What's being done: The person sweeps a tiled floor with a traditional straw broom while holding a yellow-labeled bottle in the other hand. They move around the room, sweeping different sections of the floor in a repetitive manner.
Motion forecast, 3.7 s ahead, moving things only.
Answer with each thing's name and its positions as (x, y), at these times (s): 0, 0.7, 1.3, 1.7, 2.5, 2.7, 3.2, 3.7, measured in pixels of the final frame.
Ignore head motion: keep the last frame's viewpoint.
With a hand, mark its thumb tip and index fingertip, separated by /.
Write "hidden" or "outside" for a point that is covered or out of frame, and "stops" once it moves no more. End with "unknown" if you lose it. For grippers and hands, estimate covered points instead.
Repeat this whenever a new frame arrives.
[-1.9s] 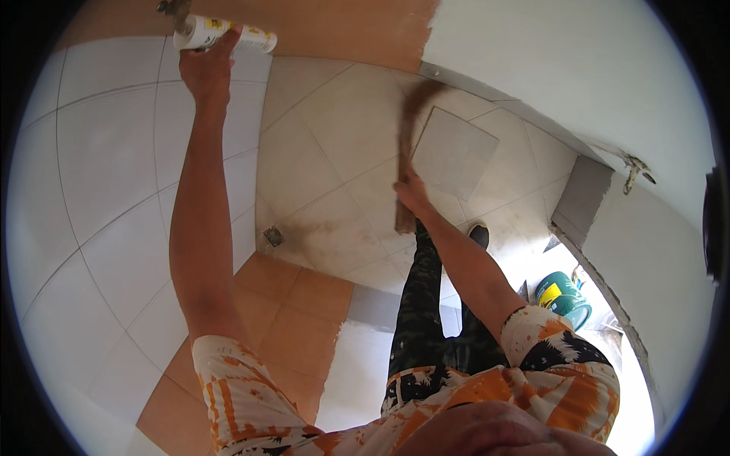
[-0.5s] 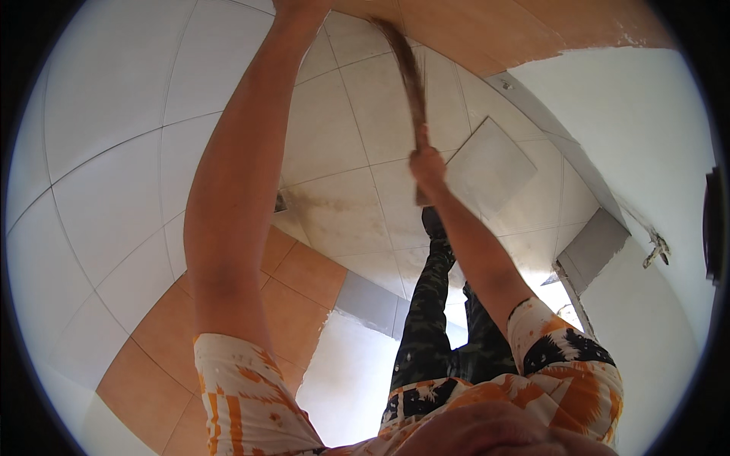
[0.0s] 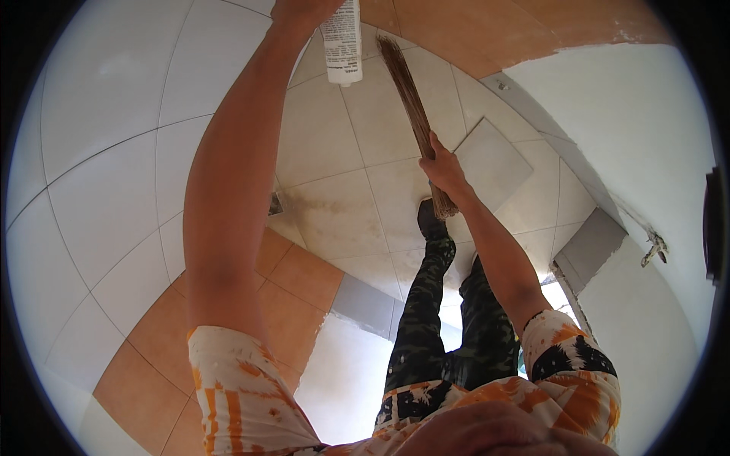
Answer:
straw broom: (417, 120) (409, 132) (404, 126) (406, 117) (381, 104) (375, 88) (399, 128) (355, 117)
white bottle with yellow label: (342, 36) (341, 48) (346, 62) (343, 58) hidden hidden hidden hidden
left hand: outside outside outside/(350, 1) outside outside outside outside (345, 1)/outside
right hand: (423, 160)/(436, 130) (410, 178)/(422, 149) (413, 178)/(423, 147) (419, 166)/(427, 132) (400, 136)/(396, 107) (390, 117)/(380, 91) (424, 175)/(415, 146) (388, 147)/(368, 127)

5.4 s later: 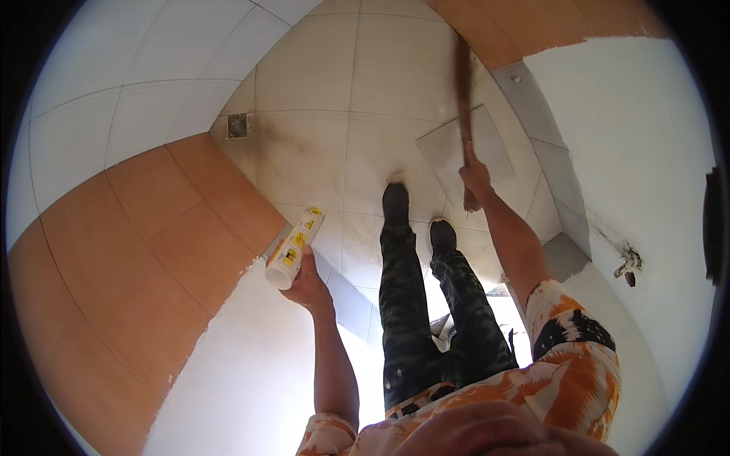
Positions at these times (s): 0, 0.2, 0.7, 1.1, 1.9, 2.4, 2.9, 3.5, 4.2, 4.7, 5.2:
straw broom: (465, 120) (426, 125) (347, 190) (494, 228) (469, 265) (485, 264) (493, 265) (507, 275) (456, 203) (413, 230) (429, 259)
white bottle with yellow label: (294, 247) (324, 269) (352, 296) (402, 278) (443, 238) (404, 301) (399, 294) (405, 287) (409, 289) (386, 293) (377, 295)
left hand: (306, 244)/(280, 245) (337, 272)/(310, 272) (363, 298)/(343, 302) (412, 278)/(395, 266) (452, 234)/(433, 224) (409, 299)/(398, 295) (405, 292)/(394, 288) (410, 287)/(398, 282) (417, 289)/(406, 283) (394, 292)/(379, 289) (383, 295)/(368, 292)
right hand: (457, 167)/(462, 136) (447, 181)/(449, 150) (371, 230)/(366, 206) (476, 259)/(498, 243) (453, 304)/(469, 286) (466, 300)/(485, 282) (479, 302)/(494, 285) (488, 305)/(504, 291) (449, 236)/(458, 209) (429, 279)/(429, 257) (426, 304)/(434, 284)

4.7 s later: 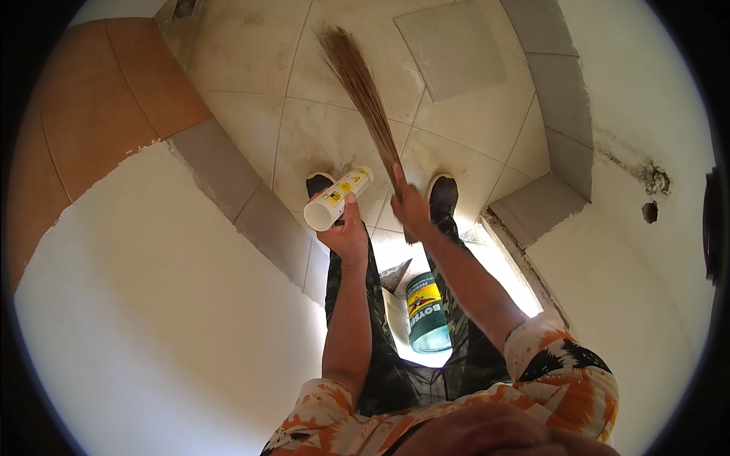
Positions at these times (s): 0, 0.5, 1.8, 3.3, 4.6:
straw broom: (379, 128) (399, 170) (429, 99) (460, 154) (499, 72)
white bottle with yellow label: (338, 197) (323, 197) (316, 172) (347, 196) (449, 135)
left hand: (350, 195)/(326, 191) (332, 196)/(308, 193) (325, 168)/(298, 168) (364, 204)/(310, 192) (470, 155)/(409, 133)
right hand: (396, 201)/(400, 166) (391, 237)/(404, 206) (434, 159)/(445, 136) (465, 212)/(477, 177) (520, 129)/(521, 115)

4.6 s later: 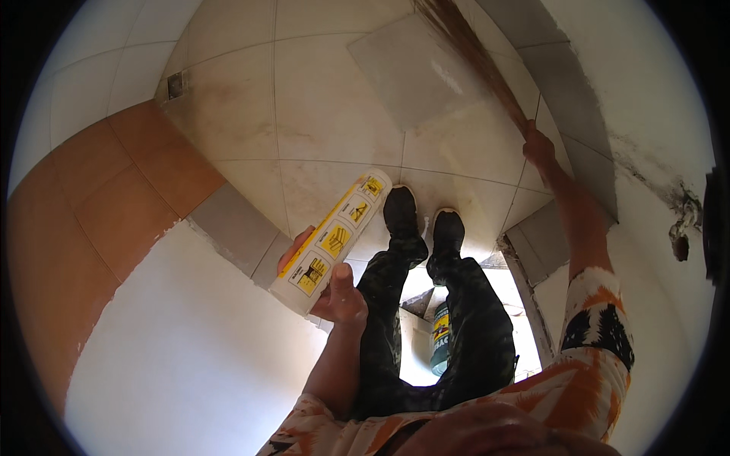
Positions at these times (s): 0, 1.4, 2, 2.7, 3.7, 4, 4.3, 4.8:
straw broom: (493, 78) (529, 208) (427, 138) (417, 79) (430, 160) (382, 158) (365, 224) (373, 234)
white bottle with yellow label: (333, 241) (488, 172) (366, 115) (285, 316) (286, 363) (279, 360) (273, 353) (240, 363)
left hand: (343, 265)/(299, 244) (503, 146)/(473, 138) (368, 88)/(339, 85) (280, 318)/(260, 312) (281, 375)/(266, 362) (274, 375)/(264, 363) (269, 370)/(260, 357) (239, 384)/(229, 370)
right hand: (528, 142)/(529, 124) (510, 254)/(525, 235) (415, 194)/(436, 161) (429, 142)/(443, 102) (420, 213)/(437, 175) (402, 233)/(412, 194) (360, 274)/(378, 237) (383, 292)/(391, 246)

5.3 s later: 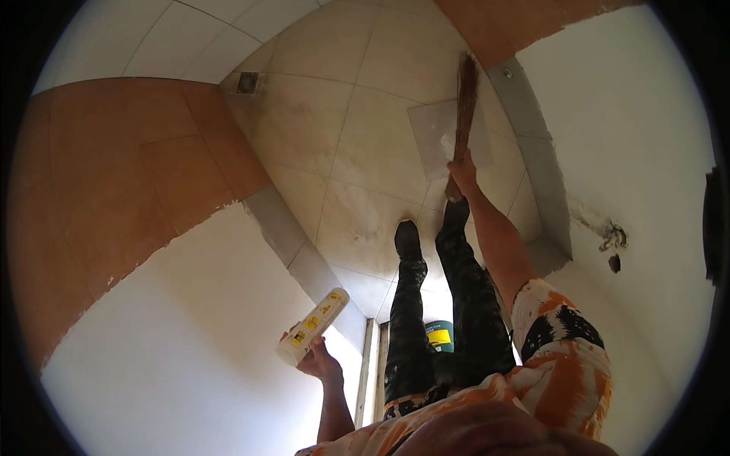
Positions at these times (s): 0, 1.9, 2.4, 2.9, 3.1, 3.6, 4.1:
straw broom: (463, 125) (378, 142) (347, 80) (363, 113) (381, 96) (450, 98) (428, 89)
white bottle with yellow label: (313, 325) hidden hidden hidden outside outside hidden
right hand: (447, 164)/(468, 147) (432, 148)/(409, 138) (391, 92)/(373, 81) (406, 139)/(394, 119) (409, 139)/(408, 113) (457, 136)/(468, 118) (439, 128)/(445, 106)

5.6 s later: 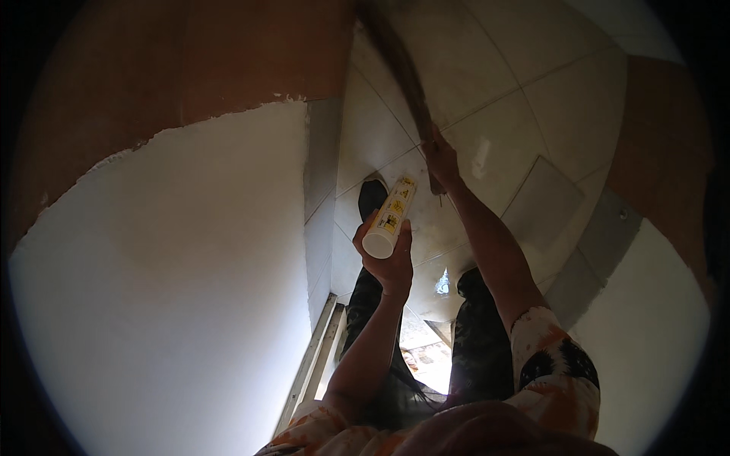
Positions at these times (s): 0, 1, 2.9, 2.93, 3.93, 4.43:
straw broom: (413, 93) (384, 24) outside outside (404, 53) (436, 110)
white bottle with yellow label: (390, 217) (384, 192) (392, 180) (393, 180) (391, 178) (381, 184)
left hand: (405, 224)/(370, 219) (402, 202)/(366, 196) (411, 186)/(373, 179) (412, 185)/(374, 178) (409, 185)/(373, 179) (398, 188)/(362, 187)
right hand: (423, 140)/(435, 119) (375, 44)/(377, 39) (524, 17)/outside (528, 18)/outside (424, 86)/(436, 62) (467, 175)/(471, 148)

